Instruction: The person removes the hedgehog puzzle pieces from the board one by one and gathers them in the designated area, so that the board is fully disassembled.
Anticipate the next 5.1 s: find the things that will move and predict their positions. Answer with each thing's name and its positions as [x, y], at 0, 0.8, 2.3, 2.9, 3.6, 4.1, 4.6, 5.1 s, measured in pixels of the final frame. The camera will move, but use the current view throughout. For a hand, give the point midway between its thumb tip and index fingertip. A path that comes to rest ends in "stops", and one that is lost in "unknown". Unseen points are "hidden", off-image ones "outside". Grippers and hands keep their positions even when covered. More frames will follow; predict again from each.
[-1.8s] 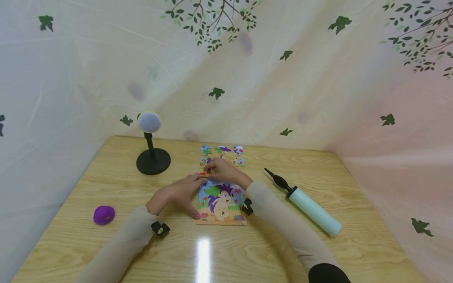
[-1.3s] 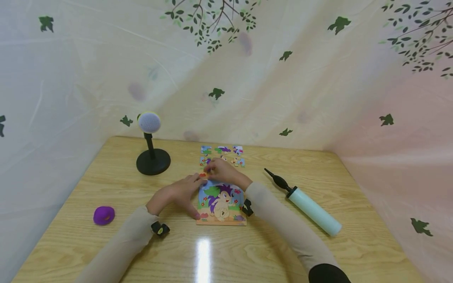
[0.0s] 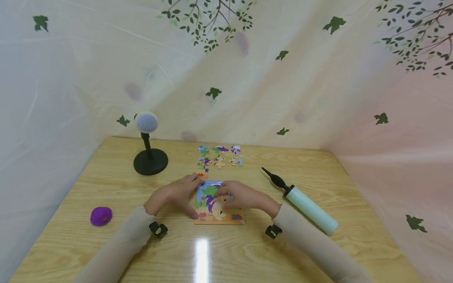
hedgehog belly puzzle piece: [219, 214] [219, 214] [219, 213] [220, 211] [220, 176] stops
right hand: [218, 202] [221, 214] [221, 215] [221, 212] [222, 176] stops

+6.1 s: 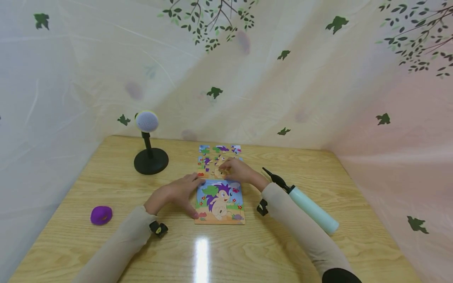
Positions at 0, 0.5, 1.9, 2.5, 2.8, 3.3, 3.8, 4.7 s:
right hand: [222, 174] [225, 176] [232, 211] stops

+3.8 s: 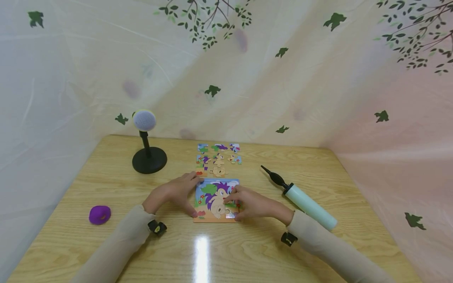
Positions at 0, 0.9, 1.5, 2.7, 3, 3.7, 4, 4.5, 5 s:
orange corner puzzle piece with green and purple patches: [231, 212] [232, 210] [236, 197] [238, 170] stops
right hand: [229, 211] [230, 210] [234, 194] [237, 171] stops

